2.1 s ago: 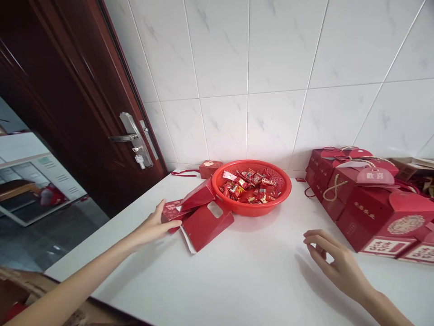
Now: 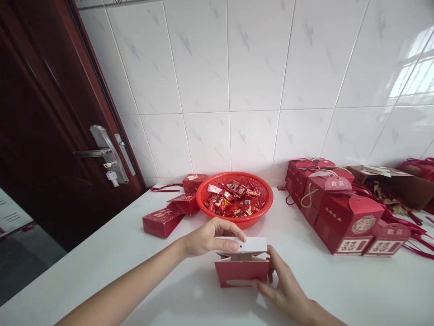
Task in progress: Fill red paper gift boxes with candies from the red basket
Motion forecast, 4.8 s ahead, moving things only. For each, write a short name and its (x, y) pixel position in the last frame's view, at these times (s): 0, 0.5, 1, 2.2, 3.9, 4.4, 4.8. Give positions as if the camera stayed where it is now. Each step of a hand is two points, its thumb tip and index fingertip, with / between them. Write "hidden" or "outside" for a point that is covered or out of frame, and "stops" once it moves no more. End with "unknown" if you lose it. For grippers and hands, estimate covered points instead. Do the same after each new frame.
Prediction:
red gift box with window: (242, 267) (244, 255) stops
left hand: (242, 250)/(245, 246) (232, 207)/(233, 207) (236, 220)/(242, 218) (240, 196)/(239, 182) (247, 217)/(253, 212) (243, 191)/(240, 188) (242, 187)/(237, 186)
right hand: (255, 278)/(253, 252) (261, 192)/(261, 188) (245, 201)/(245, 193) (249, 186)/(253, 184) (249, 179)/(252, 182) (249, 178)/(253, 181) (246, 183)/(252, 184)

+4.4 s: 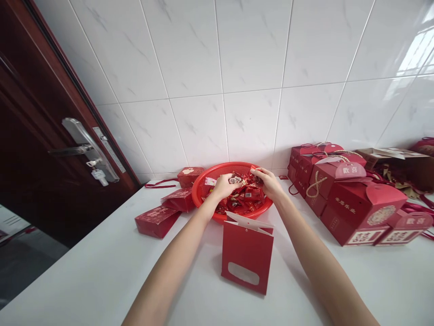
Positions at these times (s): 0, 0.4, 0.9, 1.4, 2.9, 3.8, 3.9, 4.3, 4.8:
handful of red wrapped candies: (254, 172) (251, 176) (254, 177) (260, 174) (270, 162) (254, 180) (253, 181) (269, 186) (258, 197)
left hand: (243, 183)/(239, 181) (241, 180)/(235, 179) (241, 188)/(243, 179) (242, 216)/(250, 217) (254, 207)/(252, 207) (250, 191)/(243, 176) (245, 192)/(240, 179) (241, 220)/(247, 223) (242, 235)/(249, 215)
right hand: (248, 170)/(253, 173) (245, 175)/(252, 176) (252, 173)/(258, 173) (254, 171)/(258, 171) (256, 162)/(262, 165) (242, 182)/(249, 186) (242, 182)/(251, 187) (252, 195)/(261, 197) (246, 204)/(253, 206)

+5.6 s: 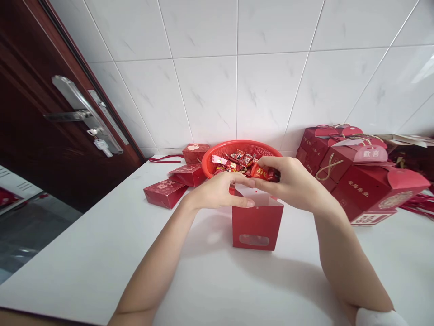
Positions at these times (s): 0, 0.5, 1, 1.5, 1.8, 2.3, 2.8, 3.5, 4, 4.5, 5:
red gift box with window: (256, 222) (255, 220) (255, 219) (257, 221) (258, 220) (282, 235) outside outside outside hidden hidden
red gift box with gold characters: (187, 175) (187, 175) (187, 175) (187, 175) (187, 175) (187, 175) (187, 175) (187, 175) (190, 170) (195, 161) (240, 210)
handful of red wrapped candies: (265, 172) (254, 238) (254, 238) (257, 239) (258, 235) (280, 251) hidden hidden hidden hidden hidden
left hand: (256, 206)/(259, 188) (255, 203)/(255, 186) (256, 201)/(256, 189) (248, 196)/(260, 173) (248, 194)/(254, 189) (252, 198)/(252, 180) (265, 233)/(266, 233) (229, 173)/(232, 171) unknown
right hand: (251, 180)/(265, 185) (255, 165)/(253, 172) (275, 167)/(269, 167) (271, 200)/(269, 189) (273, 196)/(270, 188) (308, 214)/(301, 219) outside unknown

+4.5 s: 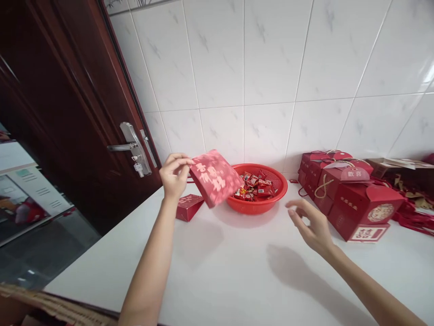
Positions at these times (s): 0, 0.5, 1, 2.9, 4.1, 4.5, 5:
red gift box with gold characters: (216, 177) (249, 215) (249, 222) (254, 236) stops
left hand: (187, 163)/(194, 164) (246, 184)/(245, 178) (243, 192)/(245, 189) (245, 204)/(246, 198) (250, 184)/(256, 176) (253, 187)/(256, 176) (249, 177)/(251, 170)
right hand: (291, 208)/(288, 208) (261, 190)/(258, 187) (254, 194)/(270, 204) (261, 177)/(262, 180) (256, 180)/(261, 179) (260, 177)/(263, 175) (259, 183)/(260, 178)

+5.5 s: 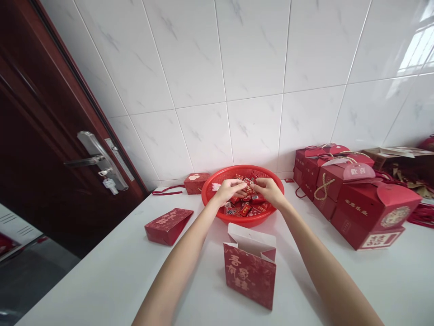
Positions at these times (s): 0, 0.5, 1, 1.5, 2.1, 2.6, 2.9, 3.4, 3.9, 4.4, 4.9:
handful of red wrapped candies: (251, 186) (257, 179) (257, 185) (255, 186) (258, 185) (260, 183) (259, 183) (260, 174) (261, 170) (258, 177) (272, 193)
left hand: (250, 184)/(247, 187) (240, 184)/(242, 185) (244, 210)/(250, 197) (246, 210)/(248, 203) (245, 206)/(249, 199) (241, 194)/(248, 192) (245, 185)/(248, 183) (245, 180)/(241, 167) (231, 178)/(225, 170) (241, 182)/(238, 175) (239, 240)/(244, 245)
right hand: (247, 185)/(258, 190) (255, 178)/(260, 181) (251, 182)/(257, 186) (252, 181)/(252, 183) (254, 181)/(257, 185) (254, 177)/(258, 182) (255, 176)/(259, 180) (253, 176)/(254, 173) (253, 174)/(256, 167) (241, 179)/(244, 179) (254, 212)/(258, 202)

